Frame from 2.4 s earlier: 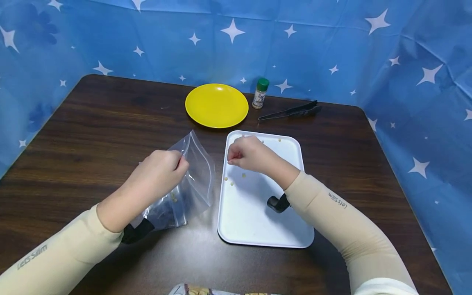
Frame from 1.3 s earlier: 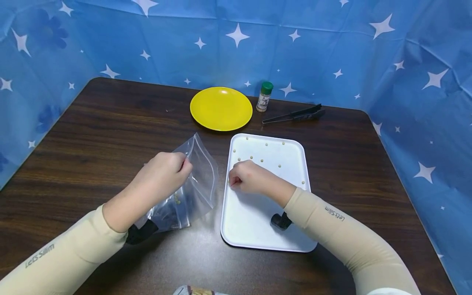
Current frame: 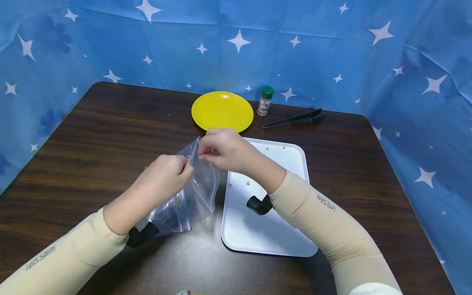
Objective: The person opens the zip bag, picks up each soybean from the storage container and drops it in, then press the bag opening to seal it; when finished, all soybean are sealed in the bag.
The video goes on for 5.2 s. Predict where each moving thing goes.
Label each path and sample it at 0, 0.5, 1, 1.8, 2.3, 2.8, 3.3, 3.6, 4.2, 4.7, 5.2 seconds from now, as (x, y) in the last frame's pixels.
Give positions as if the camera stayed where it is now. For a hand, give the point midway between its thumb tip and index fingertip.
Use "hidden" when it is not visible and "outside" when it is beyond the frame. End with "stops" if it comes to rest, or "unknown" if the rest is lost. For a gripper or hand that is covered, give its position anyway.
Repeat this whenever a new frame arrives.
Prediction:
soybean: (230, 185) (230, 185) (230, 185) (231, 184) (230, 175) (212, 150) (198, 161) hidden hidden hidden hidden
right hand: (200, 157) (203, 157) (227, 169) (227, 181) (227, 173) (210, 152) (198, 162) (199, 161) (235, 162) (240, 176) (240, 179)

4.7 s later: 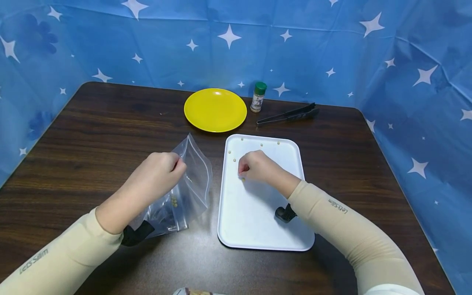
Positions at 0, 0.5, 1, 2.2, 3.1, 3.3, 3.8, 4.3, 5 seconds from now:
soybean: (243, 179) (242, 180) (241, 180) (189, 163) hidden hidden hidden hidden hidden
soybean: (235, 161) (235, 161) (235, 161) (235, 161) (235, 161) (235, 161) (234, 159) (233, 159) (221, 145)
right hand: (235, 174) (235, 177) (235, 177) (191, 162) (228, 148) (228, 152) (228, 157) (227, 159) (217, 146)

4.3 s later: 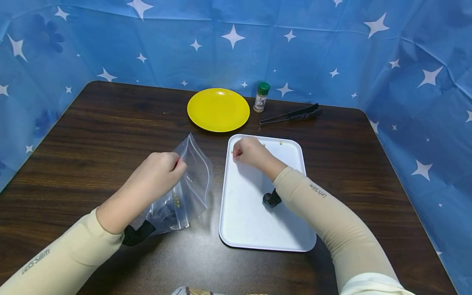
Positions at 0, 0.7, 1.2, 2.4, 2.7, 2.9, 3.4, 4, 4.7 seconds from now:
soybean: (235, 159) (224, 144) (190, 165) hidden hidden hidden hidden hidden hidden
soybean: (232, 152) (232, 152) (232, 152) (232, 152) (232, 152) (231, 150) (231, 151) (225, 131) (192, 156)
right hand: (230, 159) (220, 146) (192, 164) (228, 146) (227, 149) (227, 150) (226, 151) (221, 134) (192, 157)

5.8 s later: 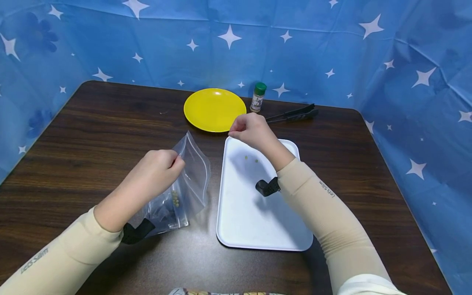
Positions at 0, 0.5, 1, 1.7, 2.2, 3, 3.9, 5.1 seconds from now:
soybean: (246, 157) (246, 157) (246, 157) (244, 157) (236, 147) (189, 160) hidden hidden
right hand: (225, 136) (237, 150) (238, 155) (240, 155) (231, 148) (192, 160) (248, 151) (248, 160)

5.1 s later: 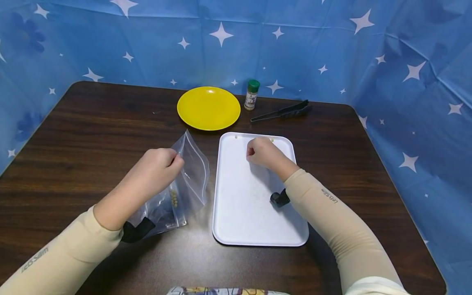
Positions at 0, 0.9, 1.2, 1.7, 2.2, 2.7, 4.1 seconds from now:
soybean: (249, 158) (189, 150) (185, 159) hidden hidden hidden hidden
soybean: (269, 163) (269, 163) (269, 163) (269, 163) (269, 163) (269, 163) (206, 139)
right hand: (242, 158) (191, 151) (186, 159) (204, 144) (253, 147) (261, 159) (207, 141)

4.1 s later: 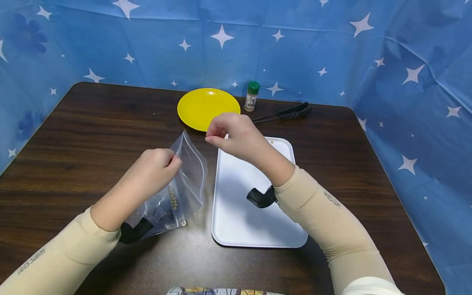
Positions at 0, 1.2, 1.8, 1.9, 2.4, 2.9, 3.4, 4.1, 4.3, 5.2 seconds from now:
soybean: (292, 179) (292, 179) (292, 179) (292, 179) (292, 179) (292, 179) (290, 177) (290, 177) (289, 177) (235, 139)
right hand: (207, 141) (219, 144) (273, 148) (277, 152) (282, 169) (282, 175) (281, 176) (282, 177) (282, 177) (233, 142)

